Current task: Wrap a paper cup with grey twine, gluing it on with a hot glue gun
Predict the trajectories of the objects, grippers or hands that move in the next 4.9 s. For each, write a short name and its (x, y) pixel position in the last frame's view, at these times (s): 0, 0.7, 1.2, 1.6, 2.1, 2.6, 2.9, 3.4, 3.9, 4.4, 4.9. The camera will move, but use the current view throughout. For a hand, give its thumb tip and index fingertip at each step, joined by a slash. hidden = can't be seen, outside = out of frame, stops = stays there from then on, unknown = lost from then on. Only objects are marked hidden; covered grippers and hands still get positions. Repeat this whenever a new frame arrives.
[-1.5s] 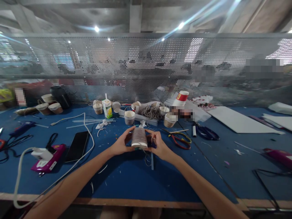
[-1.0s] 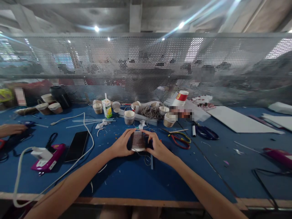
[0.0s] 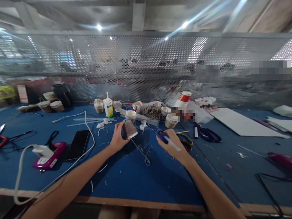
twine-wrapped paper cup: (130, 130) (133, 132) (133, 131) (132, 130) (131, 129) (130, 128) (131, 128) (136, 135) (136, 136) (135, 135) (134, 134)
blue hot glue gun: (162, 136) (148, 148) (151, 146) (155, 144) (155, 140) (152, 136) stops
left hand: (139, 137)/(136, 120) (143, 140)/(139, 123) (141, 139)/(138, 123) (141, 138)/(137, 123) (141, 137)/(135, 122) (142, 136)/(134, 120) (142, 137)/(135, 121) (143, 144)/(144, 125) (144, 145)/(144, 126) (143, 143)/(144, 126) (143, 142)/(143, 125)
right hand: (169, 137)/(172, 137) (160, 149)/(164, 153) (163, 149)/(168, 152) (166, 147)/(171, 151) (167, 144)/(170, 144) (162, 145)/(165, 139) (152, 158)/(160, 149) (162, 140)/(169, 141) (160, 141)/(167, 142) (164, 146)/(165, 153) (160, 147)/(162, 154)

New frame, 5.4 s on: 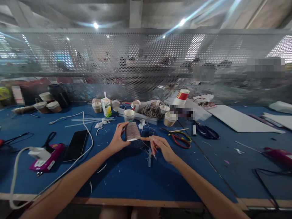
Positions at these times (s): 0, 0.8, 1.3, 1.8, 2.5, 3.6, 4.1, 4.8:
twine-wrapped paper cup: (133, 131) (134, 131) (138, 135) (139, 139) (133, 134) (135, 133) (138, 140) (133, 133)
blue hot glue gun: (151, 134) (151, 134) (151, 134) (151, 134) (151, 134) (151, 134) (151, 134) (154, 142)
left hand: (141, 140)/(140, 123) (144, 140)/(138, 124) (147, 148)/(143, 127) (150, 152)/(147, 127) (144, 142)/(142, 124) (146, 141)/(140, 126) (147, 150)/(148, 129) (140, 141)/(140, 124)
right hand: (162, 138)/(165, 148) (170, 129)/(173, 135) (154, 150)/(159, 126) (154, 148)/(158, 130) (162, 154)/(161, 152) (161, 144)/(163, 135) (156, 149)/(159, 140) (172, 150)/(173, 144)

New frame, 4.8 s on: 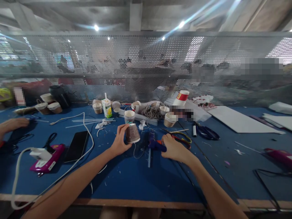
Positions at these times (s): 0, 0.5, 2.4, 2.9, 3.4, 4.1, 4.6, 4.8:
twine-wrapped paper cup: (133, 134) (132, 133) (131, 132) (130, 130) (129, 130) (128, 129) (131, 130) (131, 130)
blue hot glue gun: (154, 143) (155, 136) (150, 144) (153, 143) (156, 140) (155, 141) (152, 140) (152, 140)
left hand: (141, 142)/(140, 125) (140, 142)/(139, 124) (142, 140)/(137, 124) (141, 139)/(135, 125) (142, 139)/(134, 124) (140, 138)/(131, 124) (143, 139)/(133, 125) (143, 140)/(134, 125)
right hand: (172, 151)/(173, 145) (168, 141)/(168, 134) (156, 148)/(158, 149) (158, 146)/(162, 149) (159, 144)/(163, 149) (165, 147)/(167, 136) (152, 147)/(156, 148) (154, 147)/(159, 147)

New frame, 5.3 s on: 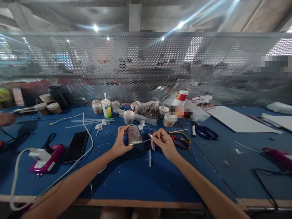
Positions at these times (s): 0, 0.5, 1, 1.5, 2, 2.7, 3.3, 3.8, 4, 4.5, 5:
twine-wrapped paper cup: (134, 135) (135, 136) (135, 137) (133, 135) (134, 135) (134, 134) (136, 135) (139, 141) (139, 141) (139, 141) (131, 131)
left hand: (143, 144)/(141, 127) (144, 145)/(142, 127) (144, 144)/(142, 128) (142, 144)/(141, 126) (143, 143)/(140, 126) (144, 143)/(138, 126) (145, 148)/(140, 128) (147, 154)/(146, 131) (148, 153)/(146, 131) (147, 150)/(146, 130) (140, 139)/(137, 123)
right hand: (163, 136)/(171, 138) (162, 136)/(170, 140) (161, 141)/(163, 140) (159, 153)/(158, 154) (159, 152)/(158, 155) (167, 144)/(165, 146) (166, 139)/(168, 128) (155, 152)/(156, 129) (155, 151)/(157, 128) (156, 149)/(156, 130) (162, 145)/(169, 139)

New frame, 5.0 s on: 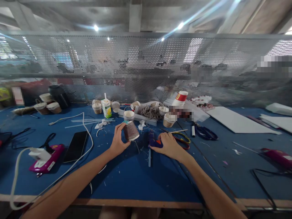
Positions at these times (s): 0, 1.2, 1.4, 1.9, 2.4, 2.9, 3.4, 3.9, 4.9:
blue hot glue gun: (153, 142) (150, 147) (148, 148) (147, 148) (149, 146) (152, 145) (154, 142) stops
right hand: (162, 145)/(168, 139) (158, 148)/(163, 152) (158, 150)/(162, 153) (160, 152)/(164, 153) (162, 151)/(165, 152) (165, 148)/(169, 150) (165, 147)/(169, 149) (166, 147)/(170, 149) (168, 147)/(168, 139)

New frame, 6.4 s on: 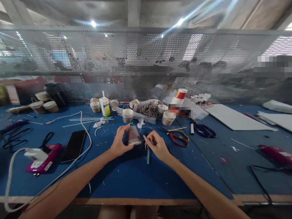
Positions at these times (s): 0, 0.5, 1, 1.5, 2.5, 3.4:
right hand: (155, 137)/(163, 141) (156, 138)/(163, 142) (163, 139)/(164, 139) (157, 151)/(158, 153) (168, 134)/(169, 146) (153, 148)/(158, 128)

